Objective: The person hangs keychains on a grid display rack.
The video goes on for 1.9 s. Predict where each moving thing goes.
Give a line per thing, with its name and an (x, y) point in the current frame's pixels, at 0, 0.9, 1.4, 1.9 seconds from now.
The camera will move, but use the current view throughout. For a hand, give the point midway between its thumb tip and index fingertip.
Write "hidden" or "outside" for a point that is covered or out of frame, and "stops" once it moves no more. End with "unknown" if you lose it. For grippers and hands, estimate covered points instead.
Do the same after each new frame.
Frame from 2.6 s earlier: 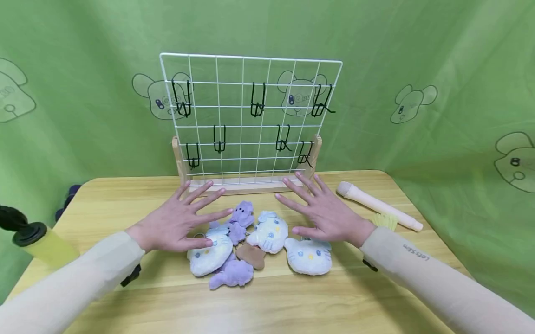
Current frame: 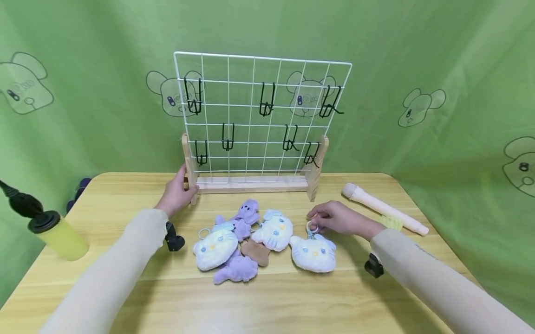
white Hello Kitty plush keychain: (313, 254) (314, 252) (287, 227) (233, 174)
right hand: (323, 222) (320, 213) (296, 182) (251, 132)

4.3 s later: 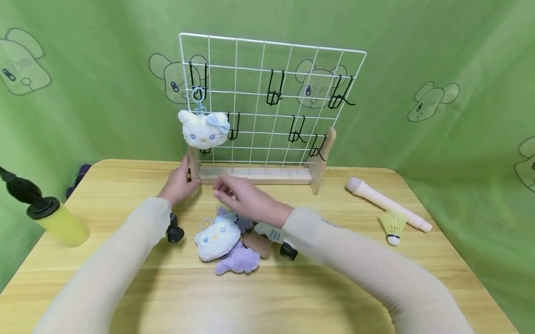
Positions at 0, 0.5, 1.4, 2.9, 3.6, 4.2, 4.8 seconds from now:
white Hello Kitty plush keychain: (217, 240) (217, 240) (219, 246) (229, 233) (265, 164) (270, 137) (275, 133)
right hand: (229, 191) (219, 221) (219, 225) (242, 194) (289, 120) (296, 100) (303, 103)

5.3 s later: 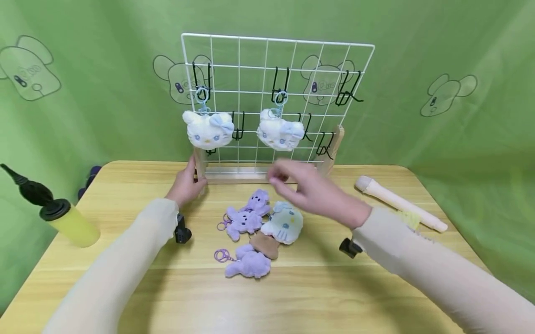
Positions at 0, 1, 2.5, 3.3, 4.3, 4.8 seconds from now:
white Hello Kitty plush keychain: (284, 225) (284, 234) (300, 234) (315, 200) (345, 139) (342, 139)
right hand: (285, 178) (275, 213) (302, 200) (333, 160) (382, 95) (375, 95)

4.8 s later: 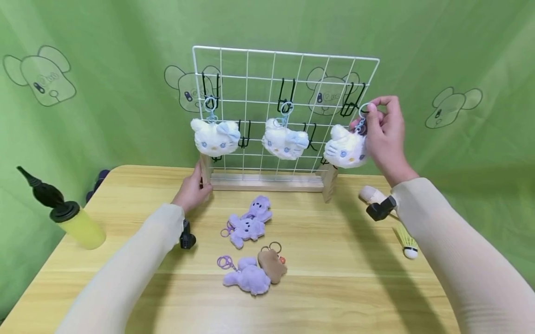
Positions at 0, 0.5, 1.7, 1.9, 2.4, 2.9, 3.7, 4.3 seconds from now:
right hand: (379, 106) (371, 110) (335, 151) (300, 191) (287, 242) (288, 248) (285, 242) (288, 236)

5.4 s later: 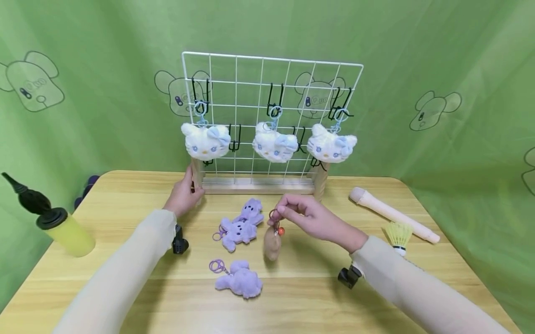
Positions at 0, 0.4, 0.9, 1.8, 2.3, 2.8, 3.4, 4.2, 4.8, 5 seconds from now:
brown plush keychain: (272, 244) (274, 237) (266, 231) (234, 183) (229, 176) (228, 172) (234, 166) stops
right hand: (289, 214) (289, 206) (277, 195) (254, 153) (251, 150) (252, 154) (265, 172) (233, 255) (232, 265) (231, 264)

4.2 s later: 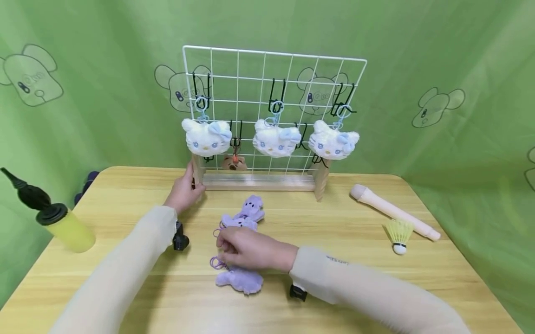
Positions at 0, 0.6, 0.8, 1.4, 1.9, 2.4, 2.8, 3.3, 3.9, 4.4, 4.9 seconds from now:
purple bunny plush keychain: (243, 280) (243, 282) (243, 282) (244, 283) (249, 277) (273, 248) (298, 202) (306, 179) (297, 173) (292, 169) (296, 166)
right hand: (234, 252) (233, 262) (232, 261) (242, 254) (257, 243) (281, 215) (312, 170) (325, 149) (318, 151) (314, 153) (319, 164)

